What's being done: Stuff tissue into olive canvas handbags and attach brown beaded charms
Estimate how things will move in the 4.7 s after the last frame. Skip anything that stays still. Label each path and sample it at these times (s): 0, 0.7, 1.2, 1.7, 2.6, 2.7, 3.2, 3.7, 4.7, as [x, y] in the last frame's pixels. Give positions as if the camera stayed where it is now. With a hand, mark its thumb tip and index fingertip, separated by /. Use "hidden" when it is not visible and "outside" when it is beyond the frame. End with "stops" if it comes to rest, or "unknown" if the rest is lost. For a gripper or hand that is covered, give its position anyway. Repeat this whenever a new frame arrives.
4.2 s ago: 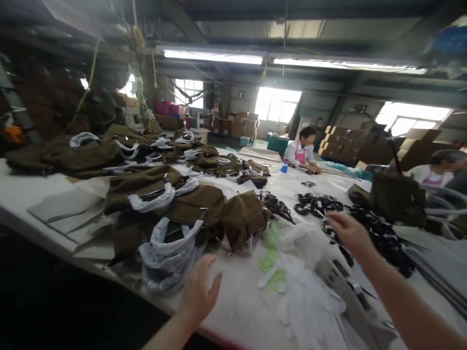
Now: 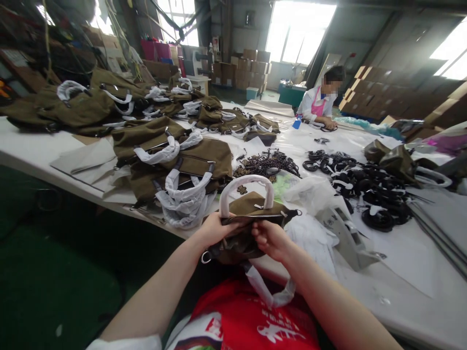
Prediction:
olive canvas handbag with wrapped handles: [244, 228] [224, 230] [224, 233] [234, 226] [243, 231] [243, 232] [250, 228] [256, 219] [245, 236]
left hand: [241, 226]/[241, 222] [212, 218]/[214, 219] [211, 220]/[212, 219] [225, 214]/[225, 213] [252, 224]/[246, 228] [249, 223]/[245, 224] [244, 217]/[236, 208] [246, 236]/[253, 228] [253, 219]/[244, 233]
right hand: [255, 221]/[256, 228] [297, 206]/[291, 208] [278, 227]/[275, 229] [284, 217]/[277, 213] [258, 221]/[251, 217] [257, 224]/[252, 220] [246, 244]/[242, 248] [251, 237]/[250, 243] [294, 212]/[292, 214]

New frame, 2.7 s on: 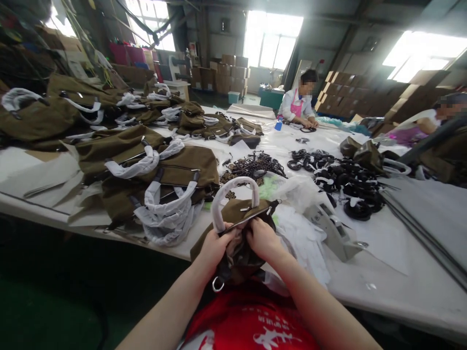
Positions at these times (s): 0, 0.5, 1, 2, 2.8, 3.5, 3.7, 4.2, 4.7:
olive canvas handbag with wrapped handles: [235, 241] [241, 237] [246, 227] [237, 246] [233, 245] [233, 243] [233, 244] [233, 242] [236, 240]
left hand: [240, 231]/[236, 233] [234, 226]/[226, 217] [238, 246]/[244, 237] [243, 226]/[235, 242] [238, 226]/[234, 243] [234, 231]/[236, 244] [234, 232]/[234, 240] [221, 229]/[218, 237] [227, 230]/[228, 241]
right hand: [248, 230]/[244, 227] [239, 254]/[235, 259] [243, 246]/[242, 254] [284, 213]/[282, 216] [293, 222]/[292, 219] [315, 202]/[309, 207] [298, 203]/[299, 207] [300, 215]/[300, 219] [301, 200]/[303, 203]

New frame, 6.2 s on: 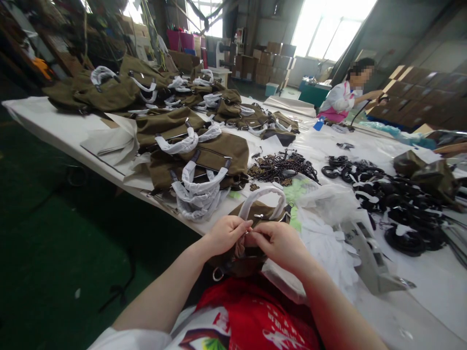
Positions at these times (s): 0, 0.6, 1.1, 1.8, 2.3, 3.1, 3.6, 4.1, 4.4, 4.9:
olive canvas handbag with wrapped handles: [252, 233] [252, 235] [262, 235] [289, 227] [281, 229] [269, 231] [259, 228] [257, 227] [257, 225] [256, 223]
coiled black strap: hidden hidden [367, 217] [367, 217] [374, 220] [319, 182] [246, 224] [247, 227] [241, 212] [260, 220]
left hand: [253, 221]/[249, 241] [252, 226]/[260, 229] [254, 226]/[255, 229] [296, 203]/[295, 205] [396, 229]/[391, 223] [320, 196]/[322, 193] [239, 244]/[251, 240] [236, 210]/[242, 206] [239, 198]/[237, 202] [252, 218]/[258, 220]
right hand: [253, 234]/[257, 246] [261, 239]/[254, 243] [252, 251]/[246, 255] [295, 257]/[286, 259] unknown

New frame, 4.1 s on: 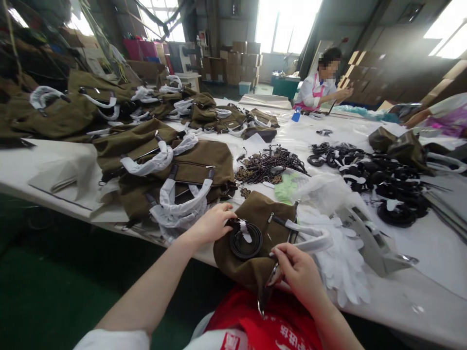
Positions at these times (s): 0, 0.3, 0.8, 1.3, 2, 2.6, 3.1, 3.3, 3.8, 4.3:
olive canvas handbag with wrapped handles: [255, 241] [255, 239] [253, 238] [254, 234] [254, 235] [254, 234] [256, 233] [256, 230] [258, 232] [248, 232]
coiled black strap: [245, 239] [236, 224] [257, 231] [262, 232] [268, 239] [271, 244] [270, 243] [272, 244] [273, 250] hidden
left hand: [229, 224]/[235, 218] [230, 212]/[229, 216] [247, 234]/[254, 233] [258, 233]/[266, 233] [276, 232]/[271, 231] [290, 248]/[284, 255] [286, 246]/[281, 255] [285, 244]/[282, 254] [267, 259]/[275, 234] [231, 201]/[228, 197]
right hand: [276, 250]/[272, 258] [274, 245]/[270, 252] [262, 245]/[259, 253] [262, 242]/[259, 250] [284, 248]/[282, 245] [289, 254]/[285, 251] [289, 252]/[283, 254] [289, 249]/[282, 252] [314, 248]/[305, 253] [337, 253]/[327, 253]

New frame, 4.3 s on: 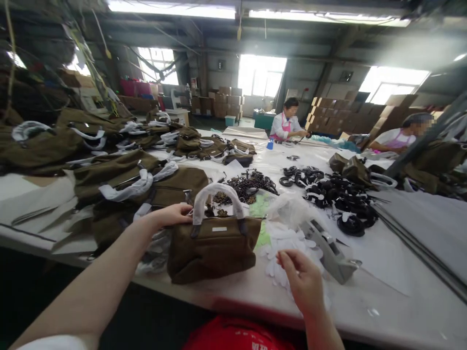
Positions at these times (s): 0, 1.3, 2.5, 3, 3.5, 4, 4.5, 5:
brown beaded charm: hidden hidden [262, 253] [258, 251] [250, 247] [246, 253] [250, 248] [249, 252]
right hand: [281, 257]/[277, 259] [288, 194]/[286, 196] [262, 237]/[256, 239] [258, 243]/[254, 242] [257, 250]/[253, 244] [253, 252]/[249, 246] [255, 240]/[254, 248] [256, 239]/[253, 249]

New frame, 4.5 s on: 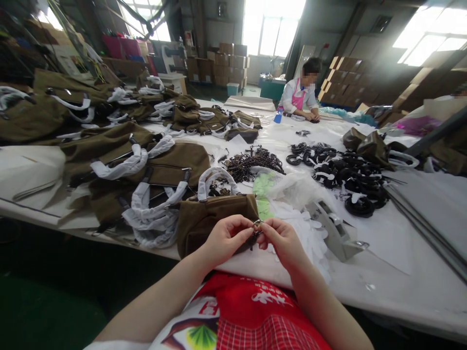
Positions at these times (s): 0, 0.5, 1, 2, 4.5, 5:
olive canvas handbag with wrapped handles: [215, 222] [215, 222] [219, 229] [240, 244] [345, 127] [312, 118]
brown beaded charm: [255, 233] [253, 237] [261, 236] [276, 198] hidden hidden
left hand: [257, 232]/[255, 235] [254, 227]/[252, 232] [248, 200]/[247, 204] [262, 203]/[259, 201] unknown
right hand: [261, 225]/[259, 233] [262, 225]/[258, 234] [274, 218]/[276, 230] [290, 193]/[285, 199] [414, 82]/[380, 106] unknown

